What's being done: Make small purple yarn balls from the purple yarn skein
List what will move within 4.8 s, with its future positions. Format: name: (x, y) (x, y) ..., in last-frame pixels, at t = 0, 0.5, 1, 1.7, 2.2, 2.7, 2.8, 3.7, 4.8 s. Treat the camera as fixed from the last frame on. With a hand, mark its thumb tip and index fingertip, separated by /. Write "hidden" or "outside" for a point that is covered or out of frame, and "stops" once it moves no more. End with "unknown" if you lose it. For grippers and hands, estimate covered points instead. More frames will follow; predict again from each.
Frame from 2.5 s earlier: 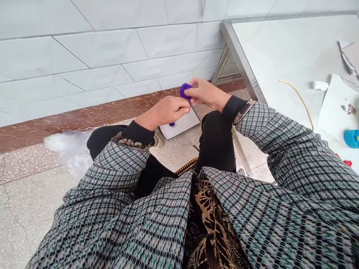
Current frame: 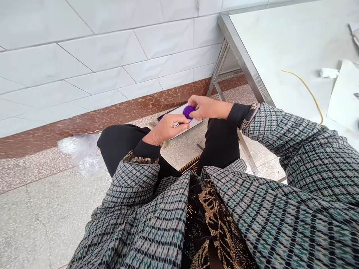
larger purple yarn ball: (189, 112) (187, 103) (186, 90) (186, 94) (192, 125) (190, 104) (193, 110) (192, 105) (189, 119)
tiny purple yarn ball: (160, 118) (164, 120) (172, 122) (182, 126) hidden hidden hidden hidden (171, 138)
left hand: (189, 125)/(187, 130) (194, 128)/(193, 134) (182, 111)/(182, 116) (184, 115)/(184, 120) (185, 116)/(184, 122) (196, 128)/(193, 133) (191, 122)/(190, 127) (193, 123)/(191, 128) (179, 108)/(180, 112)
right hand: (191, 119)/(189, 109) (186, 109)/(188, 97) (182, 99)/(186, 90) (184, 101)/(185, 93) (197, 130)/(192, 126) (188, 110)/(190, 102) (192, 118)/(191, 108) (187, 113)/(188, 105) (190, 126)/(185, 118)

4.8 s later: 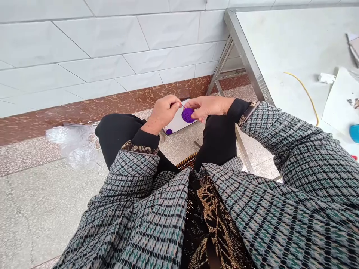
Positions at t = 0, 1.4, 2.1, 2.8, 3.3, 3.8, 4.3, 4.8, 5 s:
larger purple yarn ball: (188, 115) (189, 91) (189, 101) (191, 106) (190, 94) (188, 95) (192, 108) (189, 98) (192, 107)
left hand: (179, 104)/(179, 108) (191, 123)/(190, 127) (192, 129)/(190, 133) (192, 123)/(189, 128) (192, 123)/(190, 128) (188, 116)/(188, 120) (188, 116)/(188, 121) (192, 122)/(192, 126) (189, 116)/(190, 121)
right hand: (189, 123)/(184, 114) (185, 94)/(190, 88) (185, 107)/(189, 97) (189, 111)/(190, 101) (186, 100)/(190, 91) (186, 101)/(187, 91) (193, 115)/(191, 105) (188, 104)/(187, 94) (191, 113)/(190, 106)

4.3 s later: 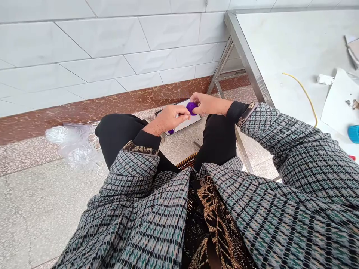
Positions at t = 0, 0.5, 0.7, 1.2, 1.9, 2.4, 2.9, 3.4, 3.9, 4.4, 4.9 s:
larger purple yarn ball: (192, 108) (189, 98) (192, 107) (188, 102) (188, 112) (193, 110) (190, 97) (188, 109) (194, 118) (194, 113) (190, 101)
tiny purple yarn ball: (171, 132) (171, 132) (171, 132) (171, 132) (171, 132) (171, 132) (171, 132) (175, 129) (180, 128) hidden hidden
left hand: (188, 116)/(188, 121) (192, 122)/(192, 126) (189, 116)/(190, 121) (187, 113)/(187, 116) (179, 105)/(180, 110) (186, 111)/(187, 115) (190, 117)/(190, 121) (180, 105)/(180, 110) (184, 110)/(185, 115) (187, 116)/(187, 120) (192, 126)/(192, 130)
right hand: (193, 115)/(191, 105) (188, 105)/(187, 94) (191, 113)/(190, 107) (187, 112)/(184, 102) (190, 121)/(185, 112) (194, 116)/(193, 107) (187, 106)/(190, 95) (188, 117)/(187, 106) (196, 125)/(192, 116) (192, 120)/(191, 108) (186, 107)/(190, 98)

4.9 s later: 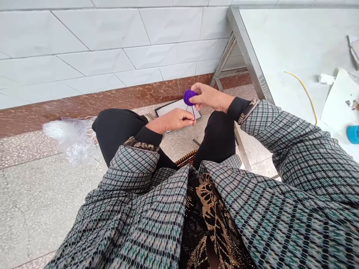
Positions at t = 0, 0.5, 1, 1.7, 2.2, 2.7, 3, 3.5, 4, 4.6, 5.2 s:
larger purple yarn ball: (190, 98) (189, 90) (191, 119) (195, 109) (189, 110) (194, 114) (195, 89) (191, 92) (191, 95) (192, 88) (189, 105)
left hand: (191, 123)/(191, 127) (186, 115)/(184, 120) (182, 108)/(182, 114) (191, 114)/(191, 119) (180, 103)/(180, 108) (186, 107)/(185, 113) (187, 112)/(187, 118) (185, 108)/(186, 113) unknown
right hand: (186, 104)/(190, 95) (182, 95)/(189, 88) (196, 126)/(190, 117) (187, 113)/(191, 107) (192, 118)/(186, 108) (193, 122)/(191, 112) (188, 98)/(193, 90) (186, 99)/(190, 91) (187, 101)/(190, 94) (185, 94)/(191, 90) (188, 110)/(188, 101)

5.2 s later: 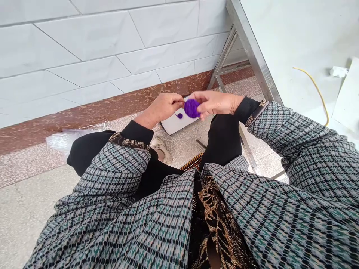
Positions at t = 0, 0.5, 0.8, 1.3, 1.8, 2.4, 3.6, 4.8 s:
larger purple yarn ball: (192, 108) (197, 121) (195, 89) (193, 115) (196, 119) (196, 120) (196, 109) (191, 104)
tiny purple yarn ball: (180, 116) (180, 116) (180, 116) (180, 116) (180, 116) (172, 132) hidden (168, 127)
left hand: (183, 105)/(185, 110) (187, 111)/(187, 116) (189, 117)/(188, 122) (184, 108)/(185, 113) (186, 110)/(186, 116) (187, 110)/(187, 115) (190, 113)/(189, 118) (186, 104)/(186, 109)
right hand: (190, 115)/(190, 104) (197, 126)/(195, 116) (188, 93)/(195, 88) (193, 120)/(191, 111) (197, 126)/(194, 116) (195, 125)/(193, 114) (194, 116)/(194, 104) (192, 113)/(189, 100)

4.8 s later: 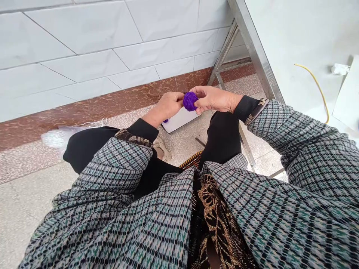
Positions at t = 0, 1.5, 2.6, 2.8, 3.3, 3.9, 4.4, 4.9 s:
larger purple yarn ball: (191, 102) (193, 107) (197, 96) (195, 112) (197, 102) (195, 93) (192, 91) (195, 111)
tiny purple yarn ball: (165, 121) (165, 121) (165, 121) (165, 121) (165, 121) (176, 115) (184, 112) hidden
left hand: (185, 101)/(185, 106) (183, 97)/(186, 101) (194, 116)/(193, 120) (186, 103)/(187, 108) (192, 112)/(192, 117) (193, 117)/(192, 122) (186, 105)/(185, 110) (185, 101)/(186, 105)
right hand: (191, 110)/(189, 97) (191, 115)/(189, 107) (192, 105)/(195, 94) (195, 120)/(193, 109) (194, 111)/(196, 99) (191, 104)/(195, 92) (189, 101)/(192, 90) (193, 118)/(189, 108)

